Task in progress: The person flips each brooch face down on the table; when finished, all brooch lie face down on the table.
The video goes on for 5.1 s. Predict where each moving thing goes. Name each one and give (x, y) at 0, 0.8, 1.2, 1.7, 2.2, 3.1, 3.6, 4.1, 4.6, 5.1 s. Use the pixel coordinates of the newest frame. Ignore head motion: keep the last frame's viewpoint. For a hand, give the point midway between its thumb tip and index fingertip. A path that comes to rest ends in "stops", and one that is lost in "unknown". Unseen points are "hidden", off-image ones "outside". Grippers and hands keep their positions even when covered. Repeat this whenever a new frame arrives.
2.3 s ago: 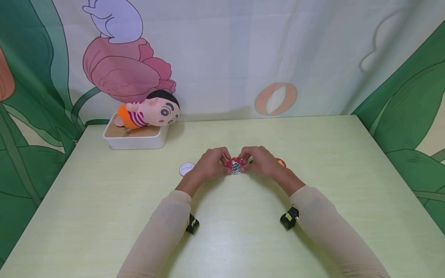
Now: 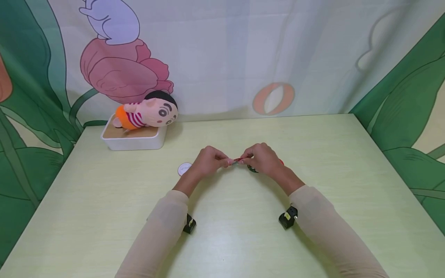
left hand: (231, 161) (231, 164) (230, 166) (230, 167) (229, 166) (228, 165) (228, 165) (231, 161) (243, 162) (249, 163)
right hand: (239, 161) (235, 165) (236, 166) (236, 166) (236, 166) (236, 165) (236, 165) (238, 163) (250, 161) (259, 161)

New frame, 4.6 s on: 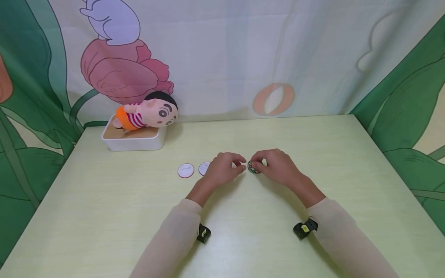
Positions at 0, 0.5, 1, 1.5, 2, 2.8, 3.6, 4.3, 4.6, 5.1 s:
left hand: (244, 163) (249, 164) (251, 165) (251, 165) (250, 165) (250, 163) (249, 160) (251, 158) (251, 160) (250, 163)
right hand: (250, 162) (259, 162) (257, 163) (256, 164) (256, 164) (257, 164) (260, 160) (261, 160) (259, 161) (257, 162)

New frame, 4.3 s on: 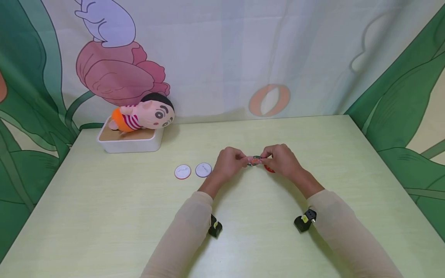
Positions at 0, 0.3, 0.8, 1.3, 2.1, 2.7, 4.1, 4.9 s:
left hand: (248, 159) (248, 161) (247, 164) (247, 164) (248, 167) (247, 167) (265, 164) (267, 165)
right hand: (257, 160) (255, 161) (253, 163) (253, 164) (254, 165) (254, 165) (272, 163) (272, 163)

